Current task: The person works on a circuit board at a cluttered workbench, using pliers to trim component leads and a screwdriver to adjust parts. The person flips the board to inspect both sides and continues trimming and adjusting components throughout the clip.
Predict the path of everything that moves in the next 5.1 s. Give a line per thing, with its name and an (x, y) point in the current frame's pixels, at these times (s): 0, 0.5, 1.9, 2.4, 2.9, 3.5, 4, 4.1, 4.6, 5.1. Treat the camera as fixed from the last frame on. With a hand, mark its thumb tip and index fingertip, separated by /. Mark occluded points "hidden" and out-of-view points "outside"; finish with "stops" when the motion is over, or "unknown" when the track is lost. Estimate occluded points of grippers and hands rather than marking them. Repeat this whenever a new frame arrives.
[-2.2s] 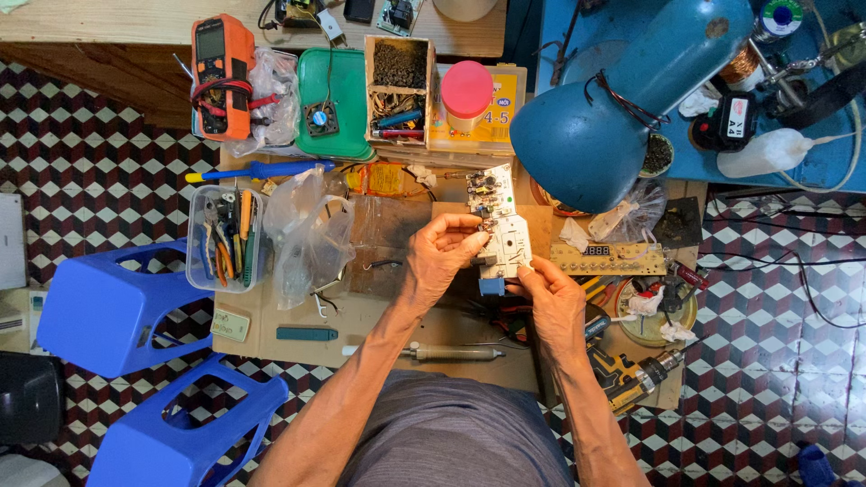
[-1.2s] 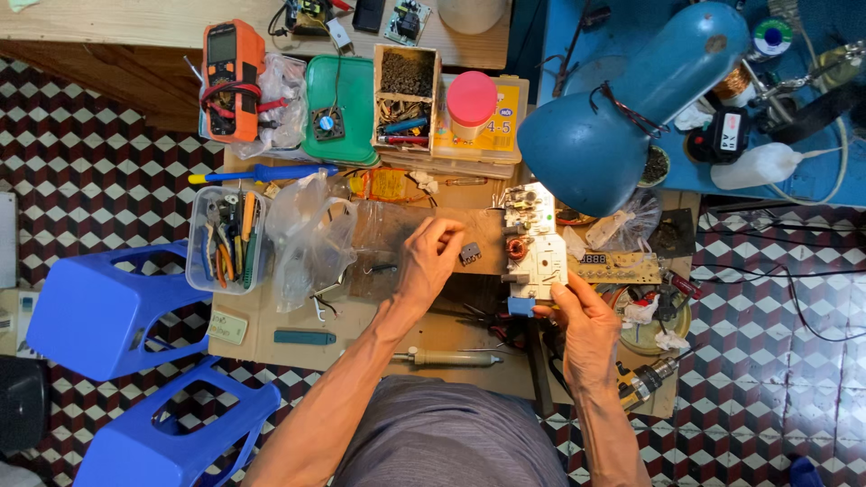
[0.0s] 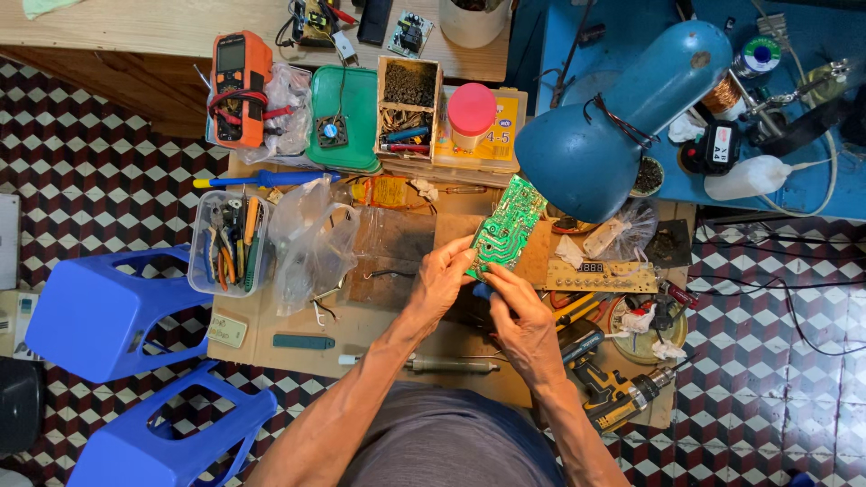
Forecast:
green and white circuit board: (507, 230) (531, 251) (479, 269) (378, 243) (357, 272) (356, 280) (359, 279) (363, 277) (376, 282) (383, 275)
long beige display circuit board: (602, 276) (602, 276) (602, 276) (602, 276) (602, 276) (602, 276) (589, 262) (582, 261) (587, 258) (614, 293)
left hand: (472, 251)/(480, 239) (479, 258)/(492, 255) (453, 271)/(466, 264) (356, 254)/(362, 241) (337, 286)/(338, 270) (336, 291)/(339, 281) (342, 290)/(342, 279) (344, 288)/(346, 277) (356, 292)/(357, 282) (360, 288)/(363, 281)
right hand: (496, 296)/(494, 271) (543, 279)/(533, 258) (484, 316)/(479, 297) (578, 336)/(583, 323) (519, 325)/(521, 316) (515, 326)/(514, 312) (551, 279)/(554, 272) (548, 275)/(553, 269) (575, 263)/(578, 259) (634, 297)/(617, 297)

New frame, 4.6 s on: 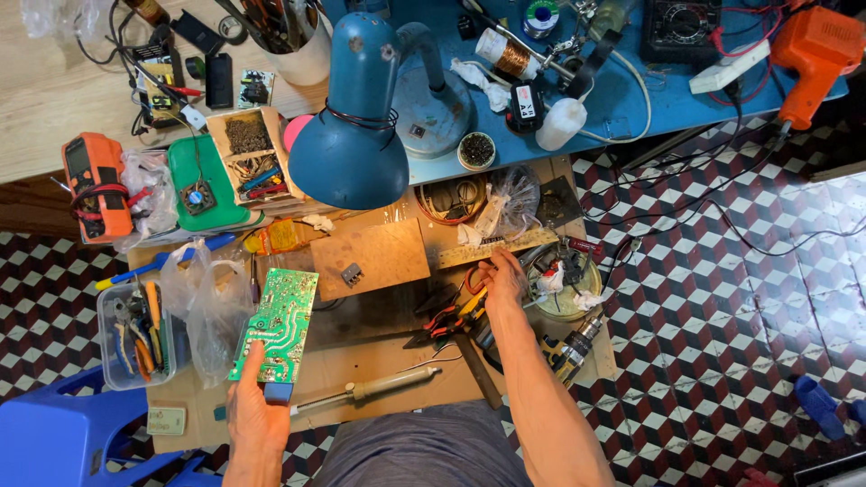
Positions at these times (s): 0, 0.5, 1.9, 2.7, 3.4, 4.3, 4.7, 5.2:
green and white circuit board: (277, 330) (288, 321) (226, 401) (174, 400) (183, 409) (175, 400) (156, 361) (330, 280)
long beige display circuit board: (498, 246) (513, 272) (159, 207) (192, 160) stops
small silver metal hand tool: hidden hidden hidden hidden hidden hidden (242, 327) (331, 286)
left hand: (254, 346)/(261, 335) (262, 341)/(271, 332) (206, 422)/(229, 400) (156, 423)/(182, 408) (168, 438)/(190, 428) (157, 424)/(190, 416) (122, 378)/(159, 355) (302, 288)/(321, 268)
right hand: (496, 254)/(499, 249) (538, 270)/(529, 274) (176, 196)/(194, 199) (161, 277)/(167, 276) (191, 277)/(198, 276) (163, 279)/(172, 280) (236, 349)/(238, 329) (331, 305)/(338, 272)

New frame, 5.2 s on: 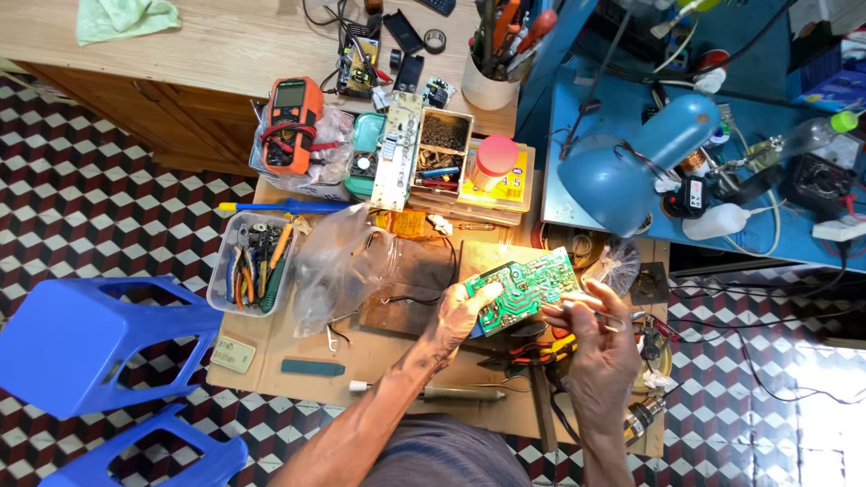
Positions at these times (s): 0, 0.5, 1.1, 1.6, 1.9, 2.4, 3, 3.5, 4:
green and white circuit board: (521, 289) (567, 280) (571, 278) (568, 279) (565, 280) (560, 272) (567, 268) (562, 270) (570, 270)
small silver metal hand tool: (579, 299) (601, 286) (607, 279) (603, 281) (599, 281) (572, 274) (581, 291) (564, 276) (580, 298)
left hand: (497, 287)/(508, 276) (546, 274)/(555, 266) (543, 270)/(544, 270) (541, 272)/(542, 270) (540, 274)/(541, 272) (544, 277)/(544, 274) (551, 280)/(552, 271) stops
right hand: (581, 314)/(585, 290) (588, 285)/(591, 273) (596, 282)/(601, 269) (597, 282)/(601, 270) (592, 280)/(595, 268) (576, 286)/(581, 273) (586, 281)/(566, 290) (578, 292)/(575, 280) (582, 278)/(562, 289)

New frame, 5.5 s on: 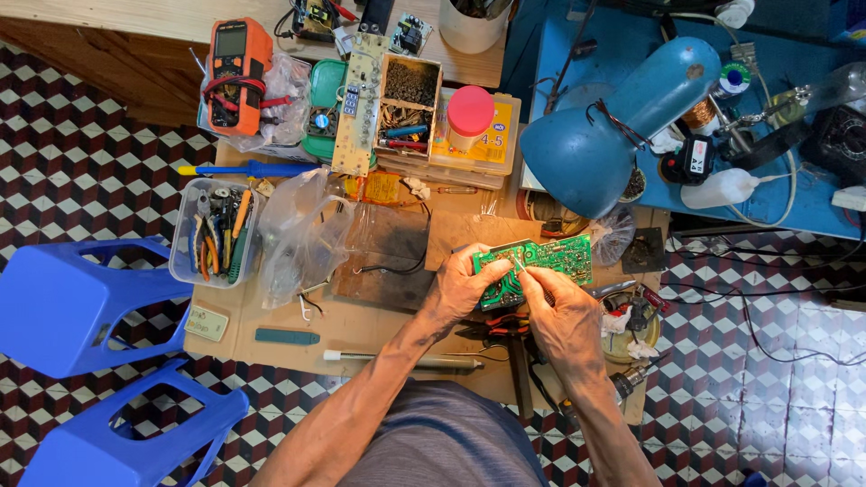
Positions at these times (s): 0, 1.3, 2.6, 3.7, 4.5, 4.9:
small silver metal hand tool: (520, 266) (524, 285) (516, 267) (518, 273) (518, 272) (515, 266)

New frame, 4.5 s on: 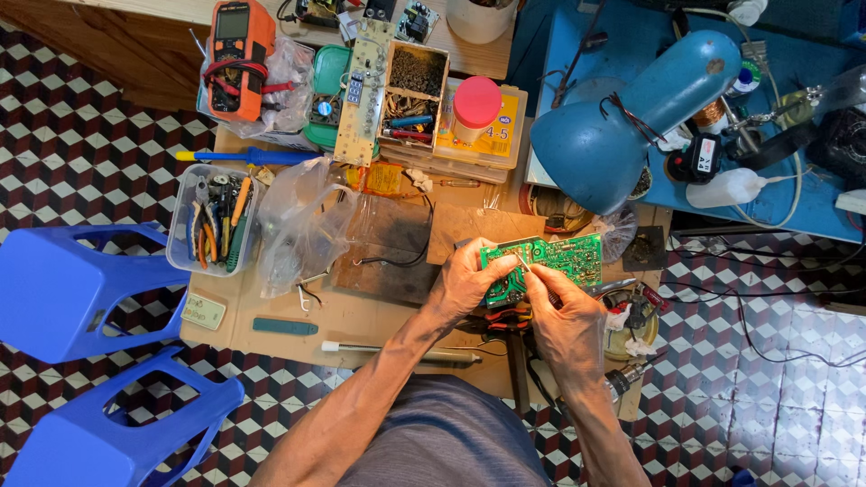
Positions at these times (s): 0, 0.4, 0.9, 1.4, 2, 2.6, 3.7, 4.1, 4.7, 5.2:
green and white circuit board: (540, 266) (528, 259) (542, 254) (543, 253) (524, 261) (528, 263) (532, 262) (532, 261) (520, 259) (519, 266)
small silver metal hand tool: (525, 266) (523, 261) (527, 261) (528, 264) (524, 287) (518, 259) (516, 255) (515, 254) (516, 258) (513, 269)
right hand: (529, 279)/(533, 264) (528, 279)/(532, 267) (531, 277)/(536, 266) (536, 276)/(531, 275) (528, 269)/(508, 275) (518, 272)/(530, 275) (520, 266)/(519, 259) (519, 266)/(520, 261) (518, 269)/(530, 277) (517, 275)/(513, 273)

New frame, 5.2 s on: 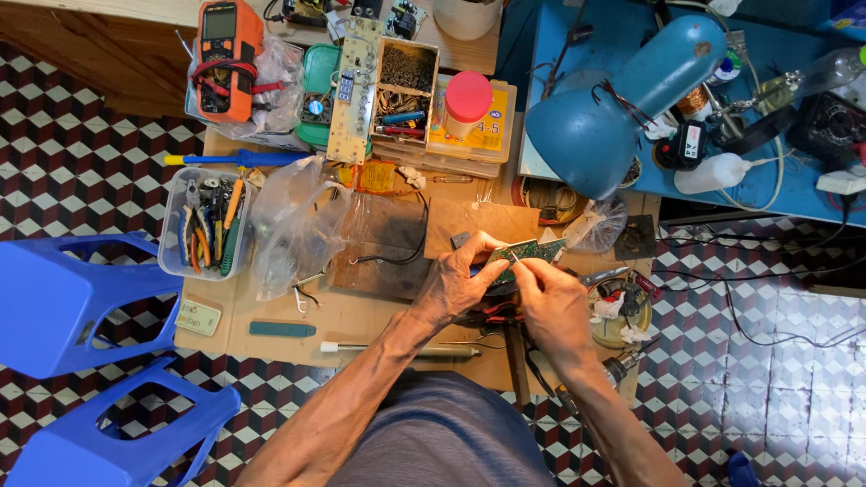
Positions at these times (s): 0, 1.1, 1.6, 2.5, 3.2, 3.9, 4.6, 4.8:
green and white circuit board: (521, 256) (525, 274) (526, 285) (554, 301) (522, 238) (524, 225) stops
small black rectifier chip: (460, 239) (460, 239) (460, 239) (460, 239) (491, 243) (525, 246) stops
small silver metal hand tool: (516, 260) (520, 272) (540, 343) hidden hidden hidden hidden hidden
left hand: (506, 261)/(505, 249) (512, 274)/(510, 266) (510, 286)/(511, 276) (546, 357)/(563, 344) (465, 253)/(483, 239) (530, 257)/(541, 228) (529, 254)/(535, 234) (528, 255)/(534, 235)
right hand: (519, 265)/(516, 264) (524, 286)/(531, 286) (536, 310)/(507, 321) (565, 323)/(547, 310) (543, 257)/(527, 245) (571, 252)/(536, 246) stops

